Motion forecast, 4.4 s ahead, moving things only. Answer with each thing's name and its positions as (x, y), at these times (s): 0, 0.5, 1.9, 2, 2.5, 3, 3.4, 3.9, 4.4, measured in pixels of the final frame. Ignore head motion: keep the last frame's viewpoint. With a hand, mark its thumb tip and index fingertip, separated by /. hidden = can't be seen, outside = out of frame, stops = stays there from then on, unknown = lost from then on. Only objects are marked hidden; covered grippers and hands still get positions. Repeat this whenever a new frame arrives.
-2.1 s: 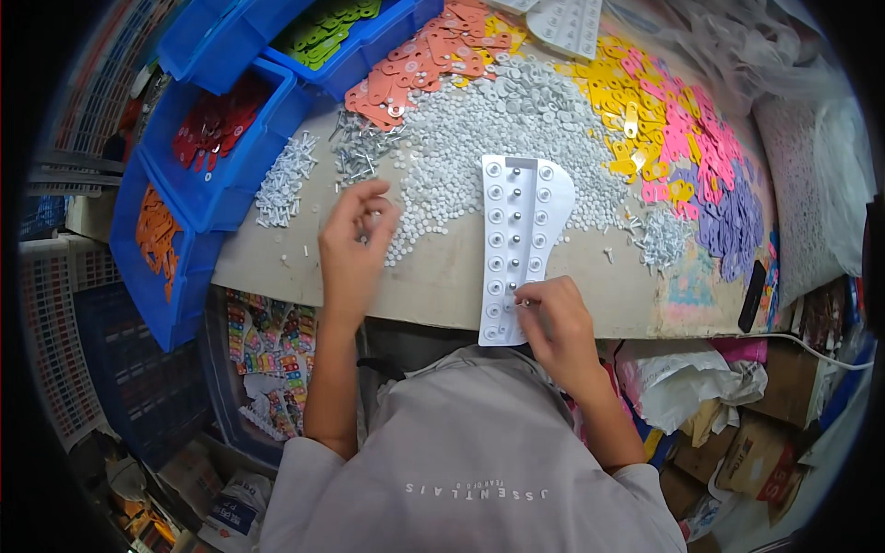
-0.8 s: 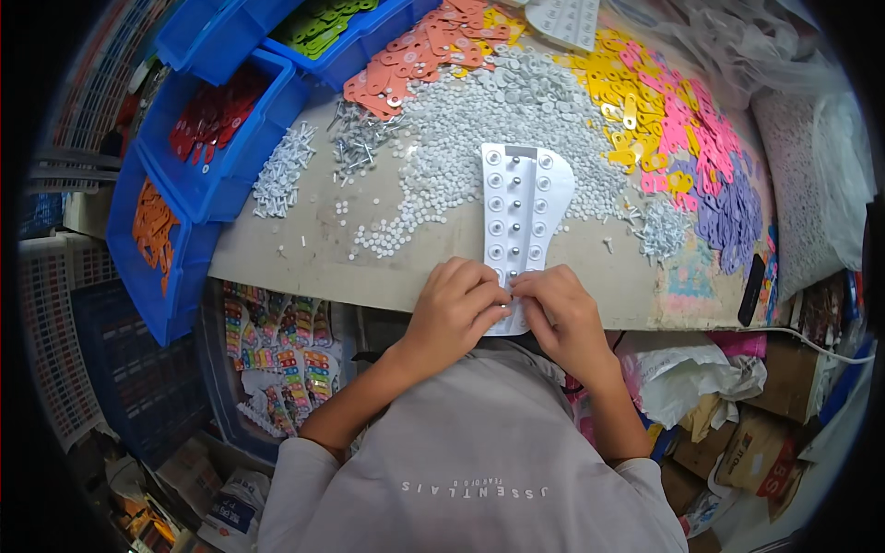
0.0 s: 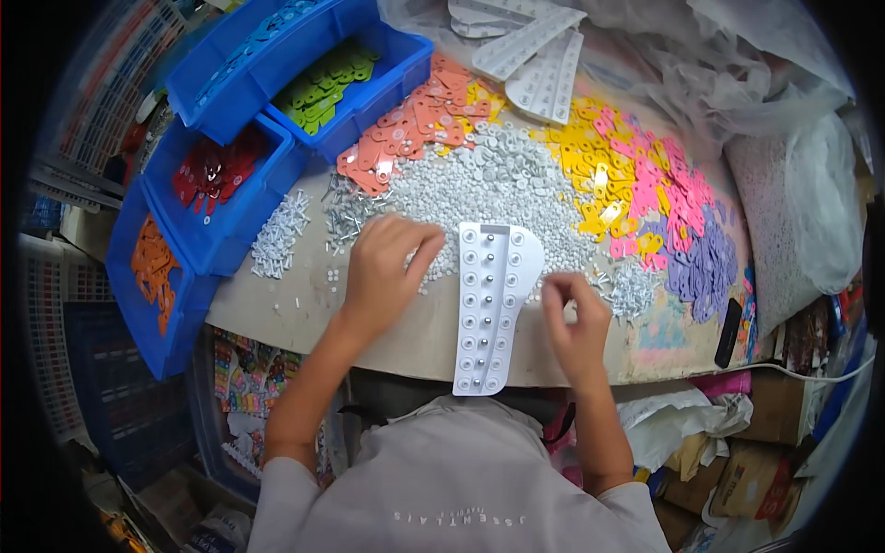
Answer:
left hand: (440, 247)/(433, 238) (502, 190)/(495, 184) (477, 240)/(470, 234) (478, 241)/(470, 235) (494, 180)/(488, 174) (493, 176)/(487, 168) (477, 248)/(474, 243) (472, 258)/(472, 251) (473, 198)/(470, 191)
right hand: (550, 290)/(550, 283) (551, 195)/(554, 191) (524, 244)/(526, 238) (525, 244)/(525, 238) (556, 225)/(557, 219) (531, 185)/(535, 183) (533, 256)/(532, 249) (522, 265)/(526, 258) (524, 264)/(526, 258)

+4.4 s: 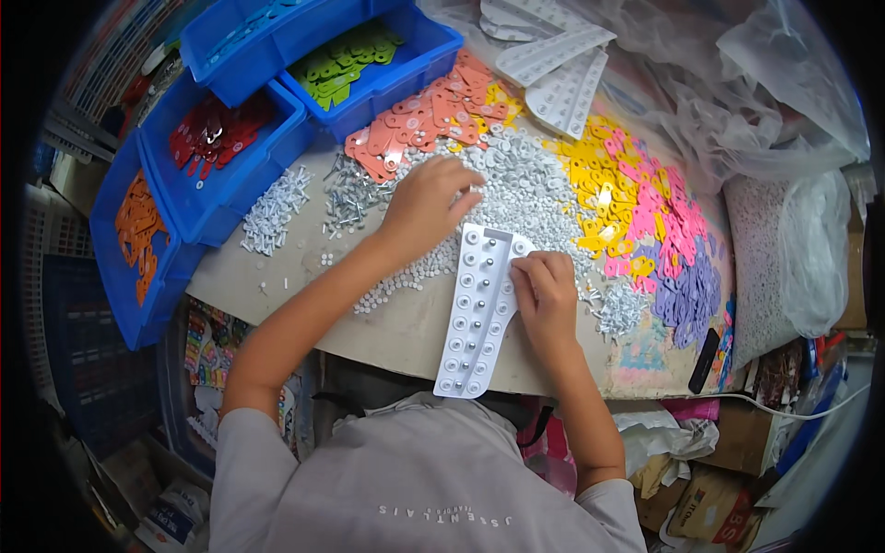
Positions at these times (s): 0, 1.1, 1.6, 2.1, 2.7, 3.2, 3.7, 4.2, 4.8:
left hand: (477, 200)/(474, 192) (466, 285)/(467, 278) (465, 283)/(465, 274) (476, 200)/(468, 197) (490, 180)/(484, 172) (460, 290)/(461, 283) (455, 302)/(458, 294) (462, 305)/(463, 298) (464, 294)/(459, 286)
right hand: (519, 272)/(522, 266) (537, 270)/(537, 264) (509, 293)/(514, 285) (523, 277)/(524, 272) (515, 190)/(518, 184) (535, 208)/(535, 199) (527, 213)/(528, 206) (508, 314)/(507, 307) (507, 310)/(511, 307)

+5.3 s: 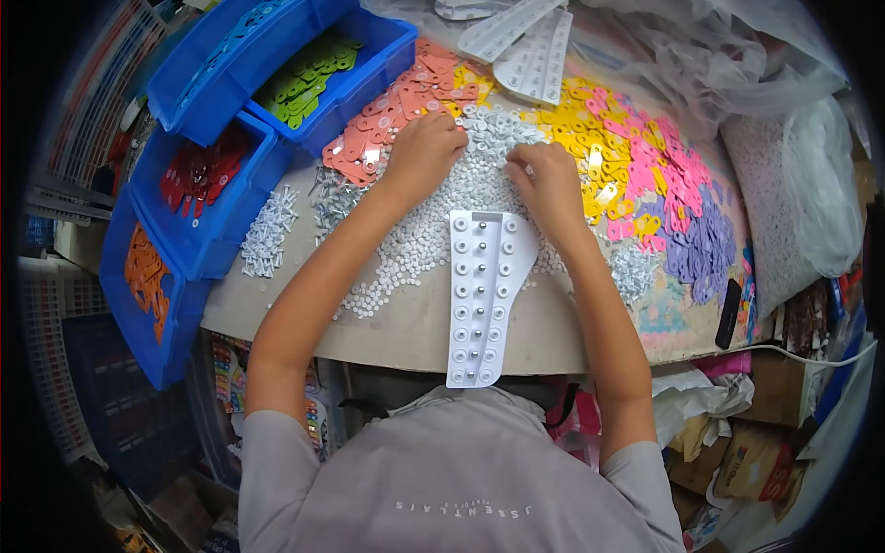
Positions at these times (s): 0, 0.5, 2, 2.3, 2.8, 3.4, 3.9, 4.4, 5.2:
left hand: (462, 150)/(460, 145) (456, 202)/(459, 187) (491, 159)/(491, 152) (493, 162)/(492, 157) (459, 239)/(461, 230) (464, 335)/(461, 330) (464, 330)/(456, 319) (487, 155)/(486, 151) (460, 285)/(463, 274)
right hand: (517, 168)/(517, 163) (529, 197)/(533, 189) (558, 269)/(562, 263) (560, 210)/(562, 204) (540, 174)/(541, 168) (506, 338)/(505, 331) (501, 335)/(506, 329) (553, 220)/(555, 217) (546, 178)/(545, 171)

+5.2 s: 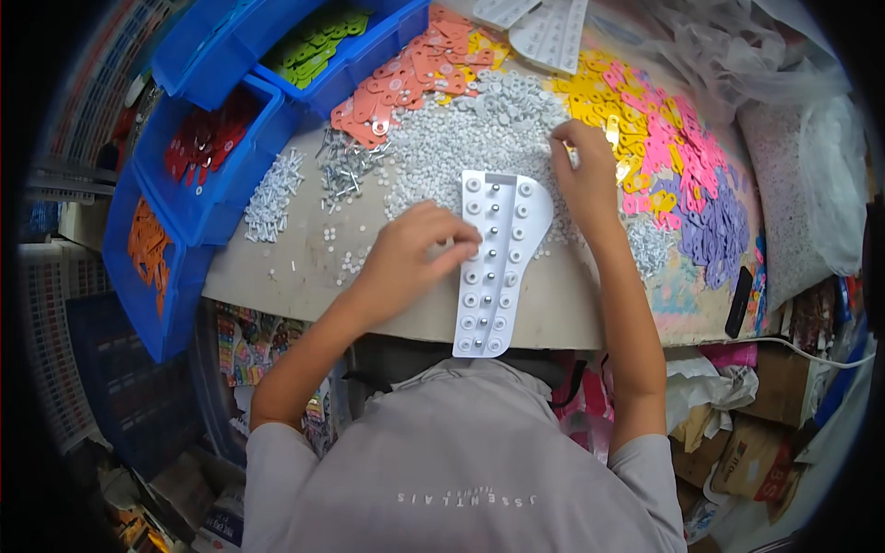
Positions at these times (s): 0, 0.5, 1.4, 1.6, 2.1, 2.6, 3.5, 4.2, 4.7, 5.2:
left hand: (467, 250)/(470, 239) (468, 329)/(466, 324) (448, 235)/(444, 226) (441, 112)/(440, 105) (455, 96)/(454, 89) (461, 292)/(457, 285) (465, 349)/(465, 340) (391, 265)/(385, 265) (406, 263)/(401, 246) (179, 282)/(171, 274)
right hand: (557, 146)/(557, 138) (512, 328)/(508, 321) (546, 291)/(549, 287) (572, 232)/(574, 225) (557, 129)/(559, 124) (547, 241)/(549, 229) (502, 346)/(503, 339) (515, 291)/(513, 287) (230, 153)/(227, 144) (246, 131)/(248, 124)

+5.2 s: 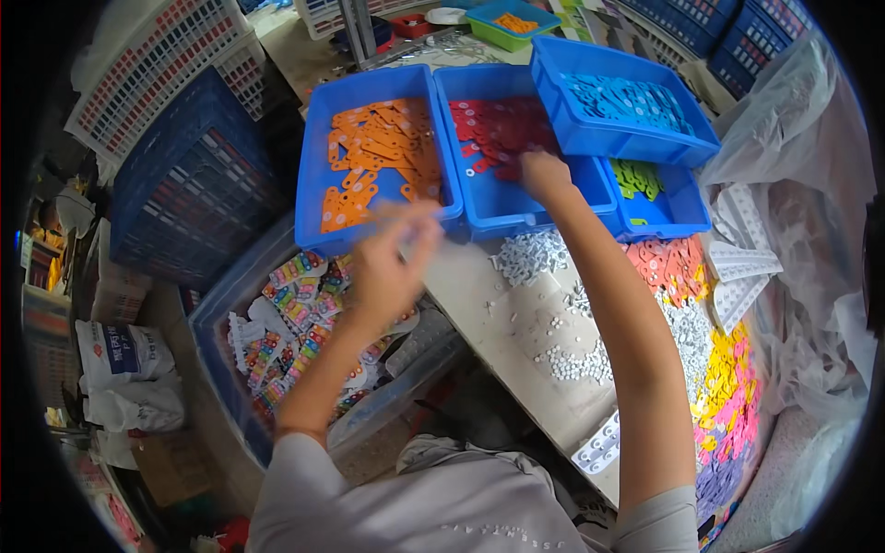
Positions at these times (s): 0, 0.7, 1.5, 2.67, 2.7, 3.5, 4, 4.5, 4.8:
orange xylophone bar: hidden hidden (601, 347) (659, 374) (659, 374) hidden hidden hidden hidden
red xylophone bar: hidden hidden (646, 406) (644, 383) stops
left hand: (430, 230)/(429, 215) (353, 175)/(340, 168) (571, 344)/(571, 335) (644, 359)/(643, 351) (645, 359)/(645, 350) (561, 103)/(562, 93) (577, 120)/(571, 118) (613, 83)/(607, 90) (605, 72)/(603, 72)
right hand: (517, 166)/(521, 162) (522, 160)/(521, 152) (650, 425)/(661, 419) (643, 383)/(678, 376) (644, 383)/(680, 376) (678, 317)/(689, 308) (611, 190)/(609, 180) stops

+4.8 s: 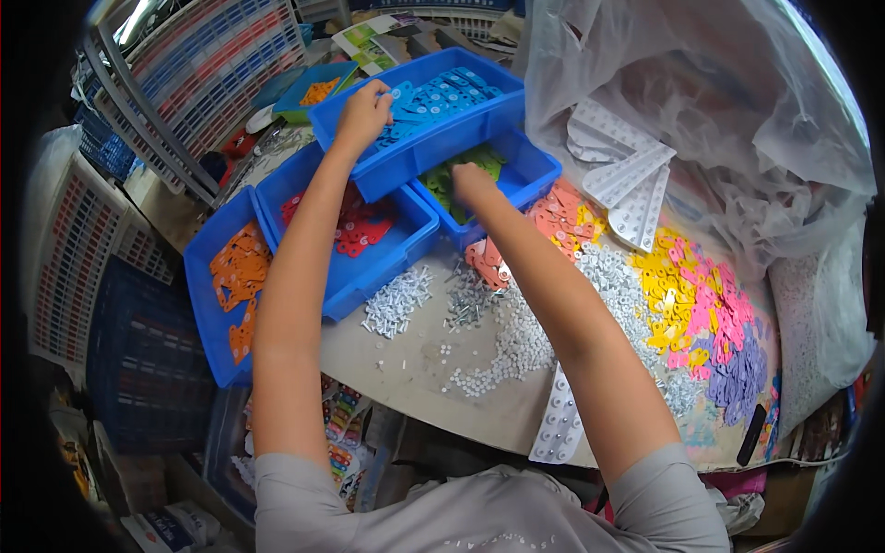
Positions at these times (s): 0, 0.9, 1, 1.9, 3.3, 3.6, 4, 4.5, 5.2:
blue xylophone bar: hidden hidden (412, 84) (577, 365) stops
green xylophone bar: hidden (627, 275) (639, 324) (574, 385) stops
salmon pink xylophone bar: hidden hidden hidden hidden hidden (513, 230) (521, 253) (550, 377) (565, 406)
yellow xylophone bar: hidden hidden hidden hidden hidden hidden hidden (666, 335) (601, 433)
left hand: (390, 96)/(391, 95) (379, 76)/(379, 72) (403, 91)/(405, 84) (551, 363)/(549, 355) (512, 256)/(511, 250) (515, 235)/(502, 232) (528, 263)/(518, 267) (551, 375)/(556, 371) (557, 405)/(549, 401)
right hand: (458, 189)/(455, 180) (624, 274)/(623, 257) (636, 319)/(635, 316) (577, 384)/(591, 378) (577, 437)/(580, 413) (614, 415)/(615, 404) (666, 348)/(666, 338) (664, 342)/(666, 336) (614, 432)/(614, 432)

